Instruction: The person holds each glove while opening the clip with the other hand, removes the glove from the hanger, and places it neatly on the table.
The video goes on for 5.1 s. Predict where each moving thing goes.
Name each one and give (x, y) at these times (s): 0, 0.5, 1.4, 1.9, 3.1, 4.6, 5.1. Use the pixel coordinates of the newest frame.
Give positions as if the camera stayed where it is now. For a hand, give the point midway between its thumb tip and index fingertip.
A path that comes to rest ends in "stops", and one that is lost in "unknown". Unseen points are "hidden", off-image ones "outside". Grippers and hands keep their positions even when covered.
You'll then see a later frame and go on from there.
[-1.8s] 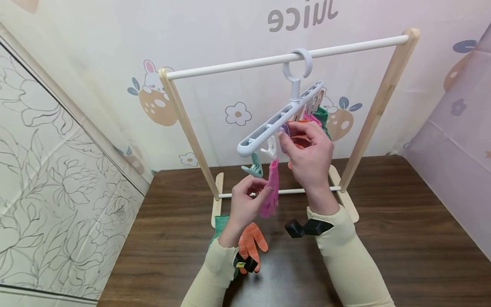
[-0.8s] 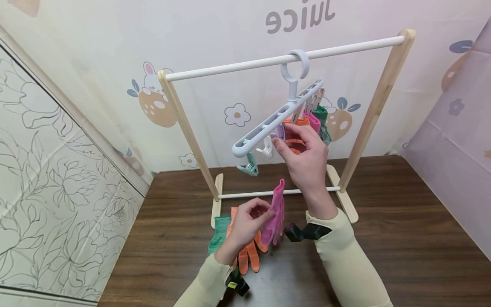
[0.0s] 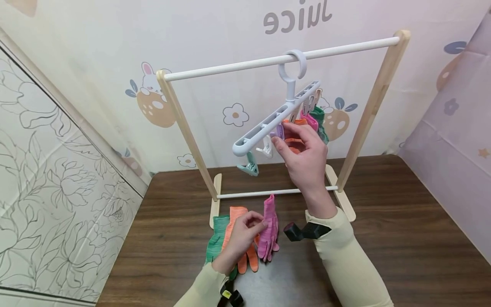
orange glove: (294, 138) (294, 138) (294, 138) (294, 138) (294, 138) (294, 138) (300, 159)
left hand: (275, 223) (267, 227) (258, 228) (261, 229) (260, 224) (268, 212) (272, 211)
right hand: (286, 131) (286, 131) (286, 131) (279, 136) (312, 145) (320, 142) (315, 135)

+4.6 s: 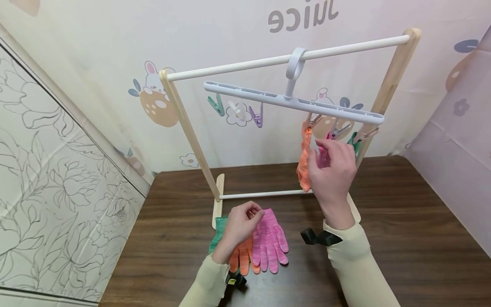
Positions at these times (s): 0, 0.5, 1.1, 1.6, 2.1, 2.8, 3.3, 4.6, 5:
orange glove: (305, 159) (305, 161) (312, 155) (312, 158) (313, 159) (319, 158) (316, 165) stops
left hand: (271, 213) (275, 213) (276, 212) (278, 214) (278, 212) (280, 201) (285, 189) (310, 135) (315, 123)
right hand: (326, 143) (320, 136) (331, 135) (332, 140) (333, 148) (339, 155) (334, 163) (328, 169) (328, 169)

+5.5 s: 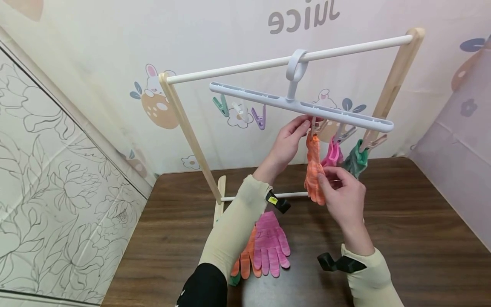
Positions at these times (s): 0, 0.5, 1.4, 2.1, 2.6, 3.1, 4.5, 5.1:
orange glove: (314, 169) (312, 169) (312, 172) (313, 174) (314, 174) (316, 174) (301, 201) (301, 223)
right hand: (330, 172) (330, 172) (328, 169) (328, 172) (330, 174) (332, 180) (314, 194) (315, 212)

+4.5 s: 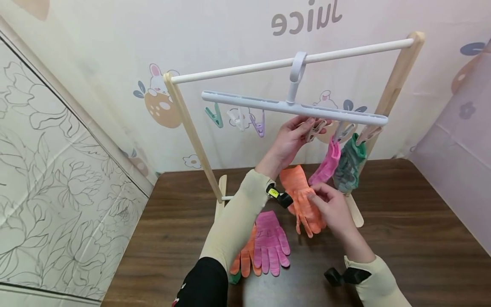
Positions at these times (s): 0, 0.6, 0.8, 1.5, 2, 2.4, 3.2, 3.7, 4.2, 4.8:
orange glove: (302, 200) (302, 222) (301, 228) (306, 245) stops
pink glove: (328, 165) (328, 165) (328, 165) (328, 165) (328, 165) (328, 165) (328, 165) (321, 171) (322, 174) (328, 177)
right hand: (315, 194) (316, 211) (315, 216) (318, 230) (329, 209) (344, 193) (344, 166) (344, 154) (347, 158) (352, 161)

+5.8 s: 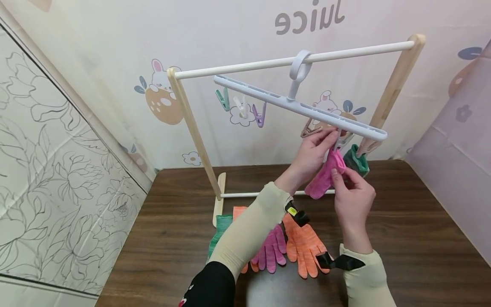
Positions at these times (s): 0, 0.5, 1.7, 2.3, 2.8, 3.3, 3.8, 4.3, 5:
pink glove: (326, 176) (326, 177) (322, 183) (322, 187) (326, 194) (328, 205) (331, 214) (333, 225) (327, 233)
right hand: (344, 167) (345, 168) (339, 173) (340, 178) (344, 183) (345, 191) (346, 198) (346, 208) (339, 213)

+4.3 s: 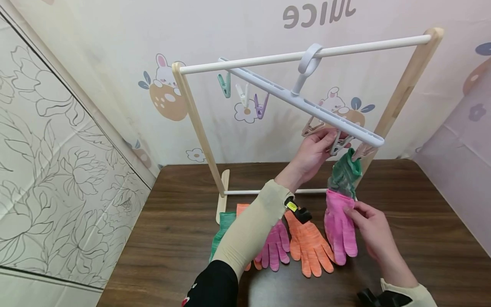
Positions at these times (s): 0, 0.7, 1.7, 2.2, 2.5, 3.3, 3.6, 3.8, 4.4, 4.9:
pink glove: (340, 225) (333, 233) stops
left hand: (348, 131) (348, 131) (346, 132) (345, 133) (344, 135) (345, 138) (346, 139) (346, 138) (345, 140) (348, 142)
right hand: (353, 208) (345, 213) (353, 212) (361, 197) (360, 190) (360, 167) (361, 163) (362, 163) (363, 168) (366, 170)

